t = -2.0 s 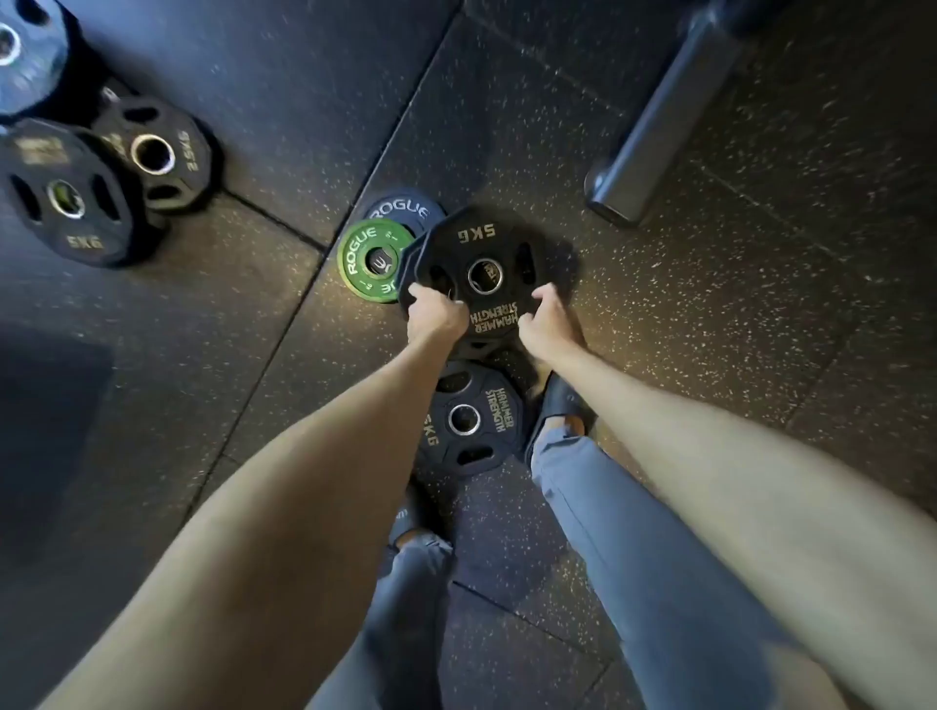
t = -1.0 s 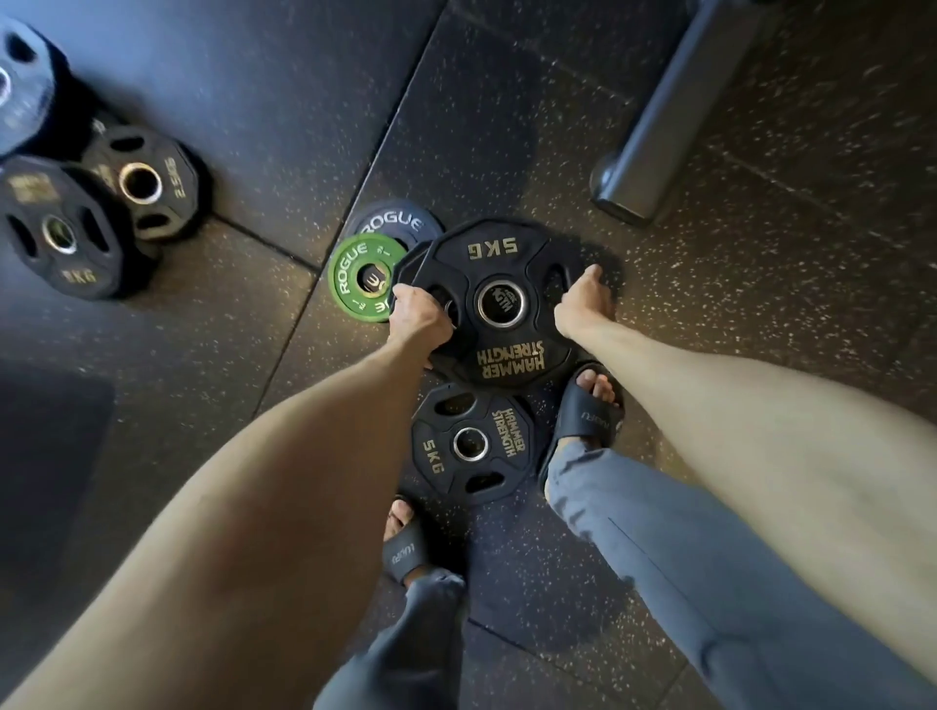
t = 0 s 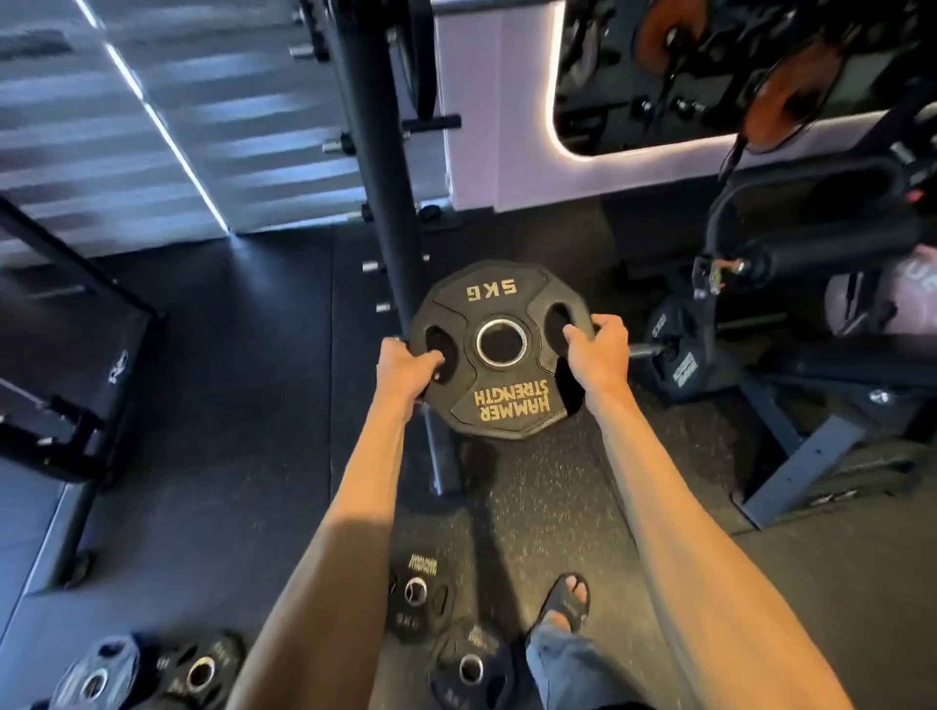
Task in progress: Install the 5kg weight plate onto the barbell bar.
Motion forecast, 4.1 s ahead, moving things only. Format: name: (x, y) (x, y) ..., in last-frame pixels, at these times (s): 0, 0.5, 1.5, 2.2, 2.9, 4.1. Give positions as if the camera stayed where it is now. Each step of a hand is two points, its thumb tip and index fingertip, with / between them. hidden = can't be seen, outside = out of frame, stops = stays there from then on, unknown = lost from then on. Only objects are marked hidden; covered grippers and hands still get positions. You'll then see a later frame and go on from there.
black 5kg Hammer Strength plate: (501, 345) (588, 172) (612, 72) outside outside outside
left hand: (439, 364)/(425, 358) (525, 171)/(504, 170) (577, 64)/(565, 65) outside outside outside
right hand: (571, 326)/(590, 318) (656, 150)/(671, 155) (650, 60)/(663, 67) outside outside outside

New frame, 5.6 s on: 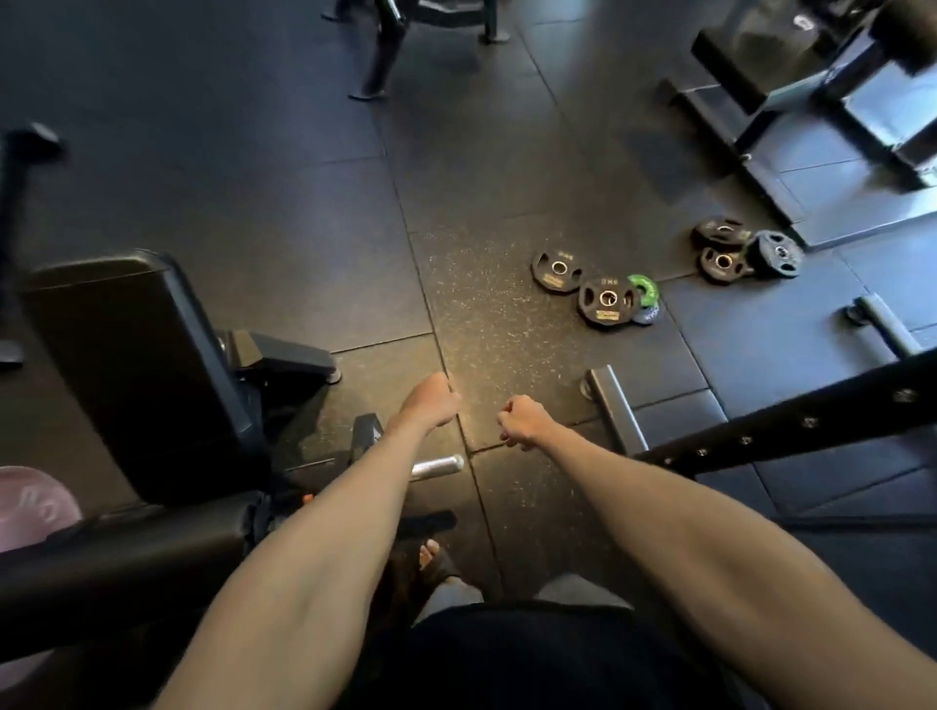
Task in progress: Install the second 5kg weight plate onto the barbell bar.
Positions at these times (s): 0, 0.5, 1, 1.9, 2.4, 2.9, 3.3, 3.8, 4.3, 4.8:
black 5kg Hammer Strength plate: (608, 300) (608, 300) (608, 300) (608, 300) (606, 304) (604, 306) (624, 276) (687, 193) (690, 187) (587, 319)
left hand: (454, 396)/(449, 395) (489, 296)/(491, 299) (590, 203)/(591, 202) (605, 253)/(599, 261) unknown
right hand: (503, 416)/(499, 427) (537, 318)/(535, 327) (603, 229)/(597, 236) (627, 266)/(623, 272) (631, 302)/(647, 308) (633, 308)/(647, 307) (657, 279)/(661, 283) (705, 199)/(711, 218) (690, 186)/(675, 182) (548, 318)/(533, 341)

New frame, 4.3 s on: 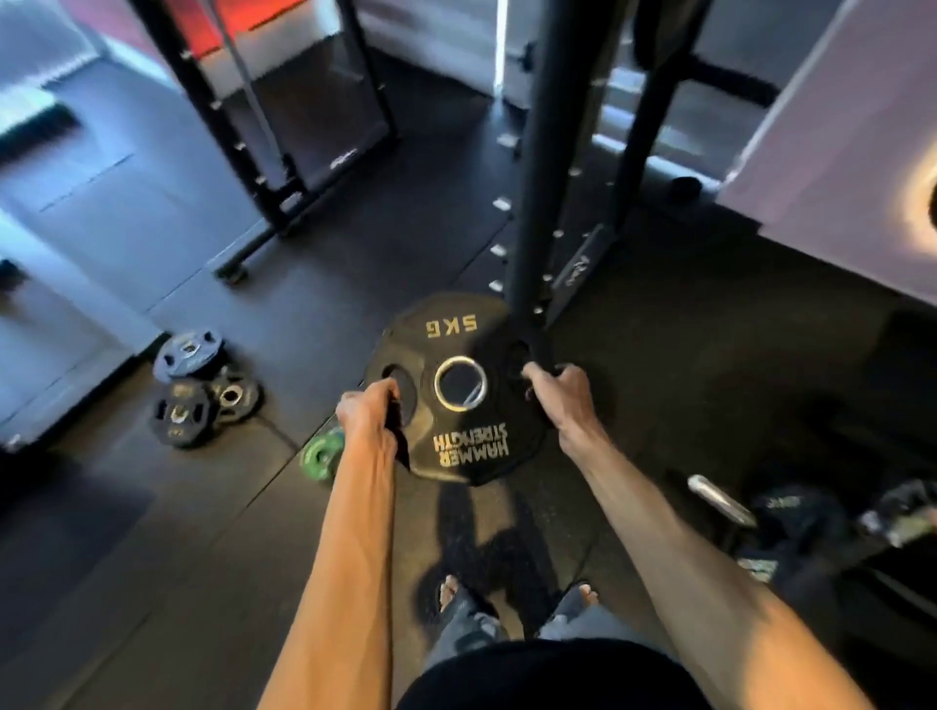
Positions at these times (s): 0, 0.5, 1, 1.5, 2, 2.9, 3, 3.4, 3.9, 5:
black 5kg Hammer Strength plate: (460, 386) (756, 375) (904, 291) outside outside outside outside outside outside outside
left hand: (398, 395)/(385, 386) (708, 354)/(703, 341) (859, 248)/(846, 242) (932, 151)/(922, 150) outside outside outside outside outside outside
right hand: (524, 368)/(523, 388) (853, 386)/(841, 398) outside outside outside outside outside outside outside outside

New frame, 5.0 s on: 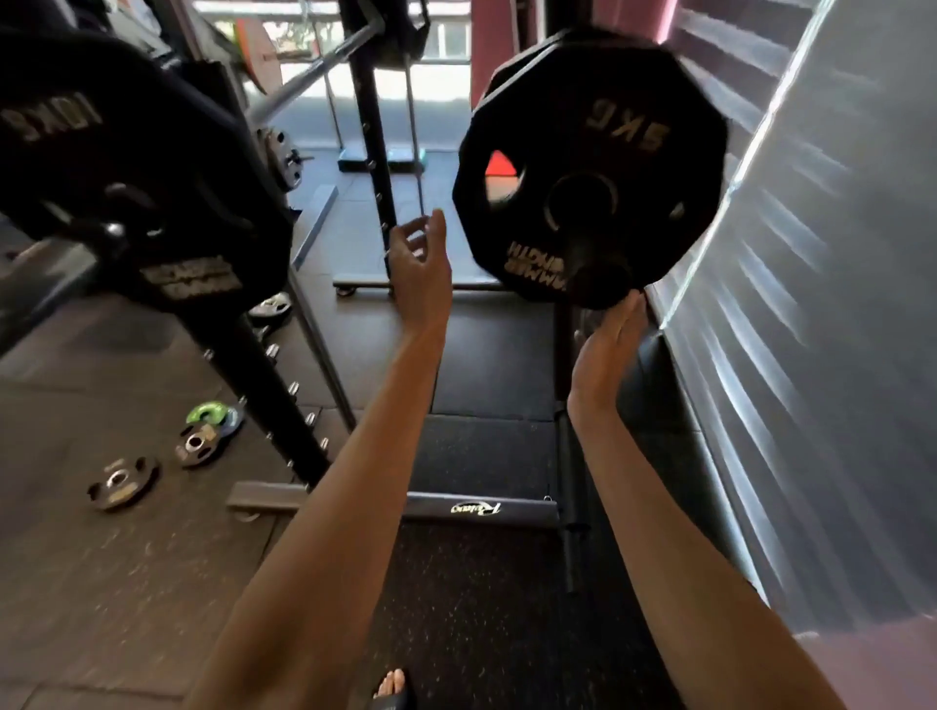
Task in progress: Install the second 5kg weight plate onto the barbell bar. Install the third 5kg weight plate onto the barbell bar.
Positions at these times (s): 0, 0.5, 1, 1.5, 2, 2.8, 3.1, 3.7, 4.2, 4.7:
black 5kg Hammer Strength plate: (120, 482) (120, 482) (120, 482) (120, 482) (120, 482) (120, 482) (120, 482) (122, 477) (107, 461) (19, 384)
left hand: (437, 217)/(434, 228) (204, 547)/(212, 552) outside outside outside outside (63, 472)/(64, 478) (92, 491)/(79, 495) (70, 476)/(72, 477) outside
right hand: (626, 294)/(630, 296) (274, 498)/(283, 513) outside outside outside (35, 438)/(43, 447) (92, 454)/(99, 462) (146, 462)/(160, 453) (135, 443)/(149, 432) (49, 372)/(69, 367)

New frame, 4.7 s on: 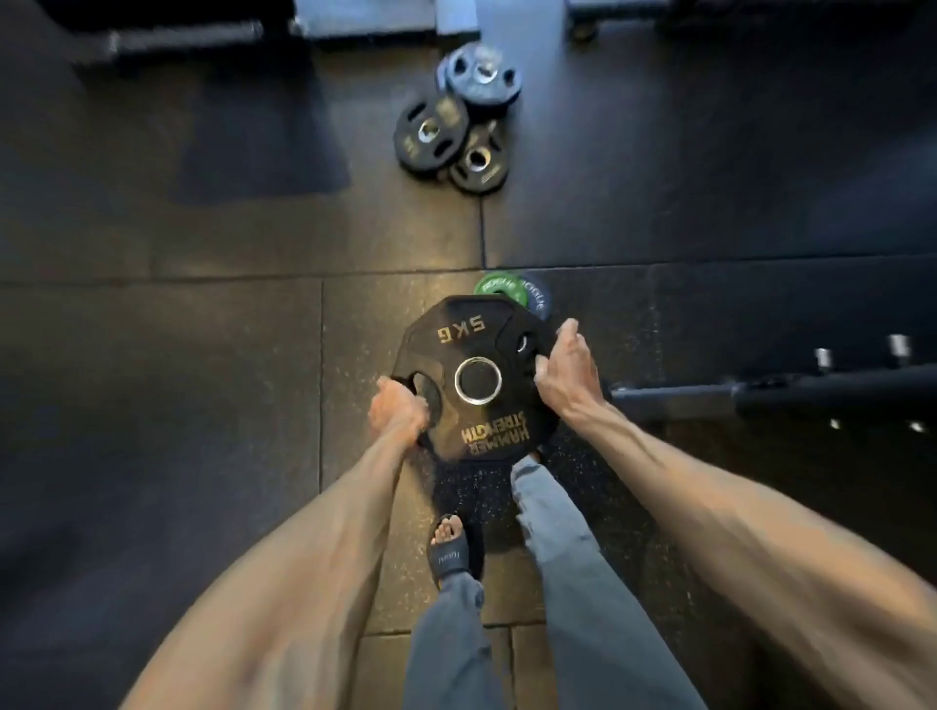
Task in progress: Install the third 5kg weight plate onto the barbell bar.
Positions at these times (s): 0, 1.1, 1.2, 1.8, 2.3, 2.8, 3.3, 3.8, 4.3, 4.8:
black 5kg Hammer Strength plate: (477, 381) outside outside outside hidden hidden hidden hidden hidden hidden
left hand: (410, 393)/(386, 392) outside outside unknown
right hand: (541, 354)/(563, 334) outside outside unknown

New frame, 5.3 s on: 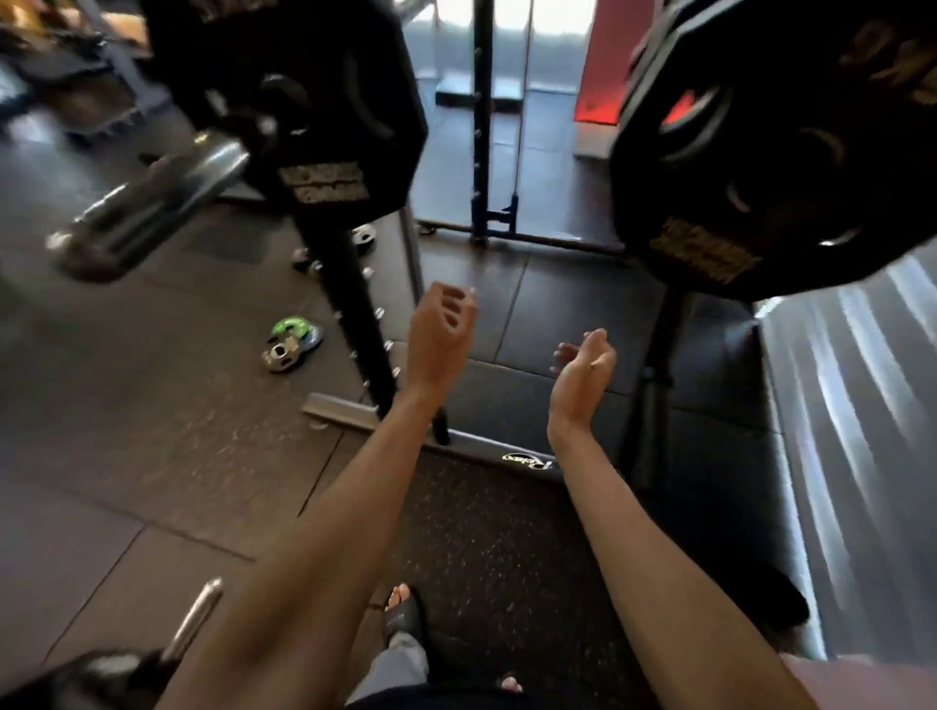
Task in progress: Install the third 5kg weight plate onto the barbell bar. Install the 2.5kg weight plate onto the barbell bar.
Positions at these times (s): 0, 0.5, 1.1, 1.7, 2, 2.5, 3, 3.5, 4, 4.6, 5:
black 2.5kg Hammer Strength plate: (280, 353) (280, 353) (280, 353) (280, 353) (280, 353) (280, 353) (280, 353) (285, 353) (260, 313) (169, 276) (114, 355)
left hand: (472, 292)/(464, 301) (165, 487)/(165, 495) outside/(8, 548) (105, 315)/(105, 318) (150, 277)/(152, 282) (203, 281)/(202, 285) (265, 330)/(264, 327) (274, 341)/(275, 342) (252, 299)/(254, 300) (182, 264)/(191, 268) (147, 330)/(165, 336)
right hand: (596, 332)/(577, 337) (188, 437)/(195, 454) (68, 496)/(73, 499) (147, 320)/(146, 319) (175, 284)/(177, 290) (225, 290)/(224, 295) (285, 354)/(295, 358) (294, 362)/(313, 361) (267, 322)/(282, 326) (153, 286)/(161, 297) (71, 380)/(70, 391)

